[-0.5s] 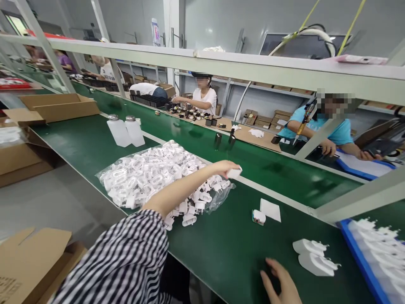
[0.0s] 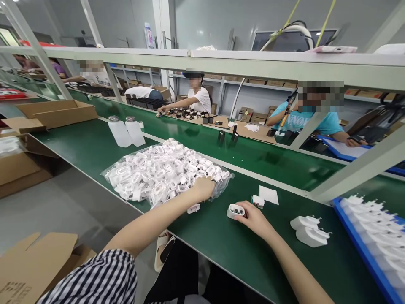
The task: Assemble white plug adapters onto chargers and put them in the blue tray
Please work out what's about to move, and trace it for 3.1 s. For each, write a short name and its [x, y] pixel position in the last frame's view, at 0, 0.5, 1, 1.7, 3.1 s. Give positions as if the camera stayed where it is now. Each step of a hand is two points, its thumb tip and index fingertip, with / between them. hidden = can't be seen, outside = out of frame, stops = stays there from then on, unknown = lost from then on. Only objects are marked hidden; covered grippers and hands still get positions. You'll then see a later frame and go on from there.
white charger body: [236, 211] [236, 216] [235, 215] [237, 218] [236, 227]
white plug adapter cap: hidden [248, 207] [237, 208] [238, 210] [236, 224]
left hand: [214, 191]/[215, 189] [243, 202]/[243, 201] [238, 220]/[237, 206] [238, 218]/[236, 206] [236, 233]/[232, 229]
right hand: [235, 217]/[232, 209] [247, 206]/[243, 198] [237, 210]/[234, 205] [239, 213]/[235, 204] [242, 231]/[238, 228]

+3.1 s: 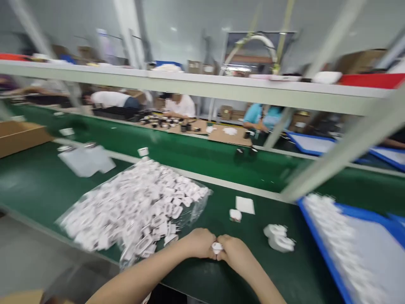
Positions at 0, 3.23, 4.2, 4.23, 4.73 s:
white charger body: [217, 252] outside [288, 259] stops
white plug adapter cap: [217, 247] [165, 298] hidden hidden hidden
white charger body: [144, 152] hidden [211, 195] [213, 202] [233, 226]
white plug adapter cap: hidden hidden [250, 176] [250, 176] [258, 164]
left hand: [218, 258]/[214, 252] outside/[164, 295] [210, 200]/[214, 190] [212, 205]/[216, 194] [235, 236]/[240, 223]

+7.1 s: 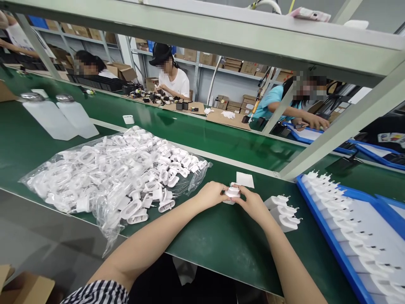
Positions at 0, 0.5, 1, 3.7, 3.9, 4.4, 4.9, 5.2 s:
white charger body: [231, 197] [229, 198] [230, 201] hidden [291, 237] stops
white plug adapter cap: [233, 192] [235, 196] [236, 204] hidden hidden hidden hidden hidden
white charger body: [128, 119] [128, 119] [128, 119] [207, 150] [208, 228] [200, 229] [203, 227] [202, 226]
left hand: [231, 198]/[233, 191] [230, 199]/[228, 196] [229, 205]/[232, 199] [201, 154]/[204, 142] [204, 223]/[211, 206] [198, 233]/[205, 218] [205, 233]/[204, 209] [195, 219]/[193, 209]

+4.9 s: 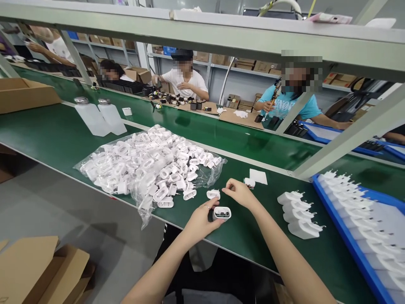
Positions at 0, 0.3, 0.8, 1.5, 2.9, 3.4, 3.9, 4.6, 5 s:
white charger body: [221, 213] [220, 213] [217, 211] [231, 224] [240, 229] [237, 230] [236, 230] [262, 238] [303, 241]
white plug adapter cap: [213, 194] [214, 199] [219, 190] [244, 217] [240, 225] [238, 225] [236, 226] [267, 234] [312, 238]
left hand: [222, 219]/[221, 199] [213, 207]/[211, 199] [220, 193]/[217, 192] [240, 240]/[227, 216] [229, 233]/[228, 232] [225, 239]/[225, 234] [232, 240]/[224, 231] [262, 243]/[260, 238] [300, 255]/[285, 216]
right hand: [223, 185]/[227, 189] [215, 192]/[219, 193] [220, 194]/[222, 186] [242, 220]/[241, 217] [243, 227]/[241, 233] [243, 229]/[239, 236] [240, 230]/[239, 236] [267, 244]/[261, 231] [310, 249]/[307, 234]

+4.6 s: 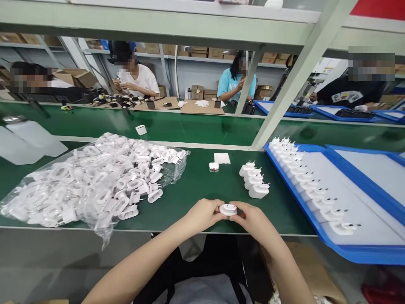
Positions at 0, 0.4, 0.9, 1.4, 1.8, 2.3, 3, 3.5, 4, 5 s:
white charger body: [228, 211] [262, 201] hidden hidden hidden hidden hidden hidden hidden hidden
white plug adapter cap: [228, 207] [264, 197] hidden hidden hidden hidden hidden hidden hidden hidden
row of assembled white chargers: [254, 180] [254, 180] [254, 182] [302, 166] [360, 166] [337, 172] [311, 178] hidden hidden hidden
white charger body: [141, 129] [141, 129] [141, 129] [141, 129] [141, 129] [141, 129] [141, 129] [200, 131] [205, 175] [198, 190]
left hand: [227, 216]/[227, 211] [259, 213]/[246, 185] [265, 208]/[241, 168] [307, 198]/[288, 143] [376, 197]/[335, 146] [333, 178]/[330, 160] [224, 134]/[219, 129] [203, 134]/[197, 131] [207, 180]/[203, 173] [199, 177]/[205, 175]
right hand: [232, 214]/[227, 205] [266, 205]/[264, 194] [266, 165]/[255, 163] [327, 145]/[307, 135] [388, 144]/[341, 140] [301, 163]/[296, 157] [321, 196]/[312, 182] unknown

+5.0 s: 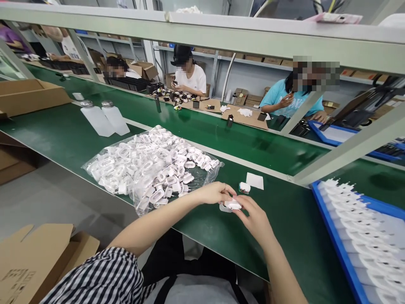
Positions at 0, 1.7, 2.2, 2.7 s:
white charger body: [225, 208] [228, 209] [232, 211] [237, 212]
left hand: [230, 196]/[235, 195] [224, 214]/[221, 207] unknown
right hand: [235, 208]/[231, 197] [234, 207]/[231, 211] unknown

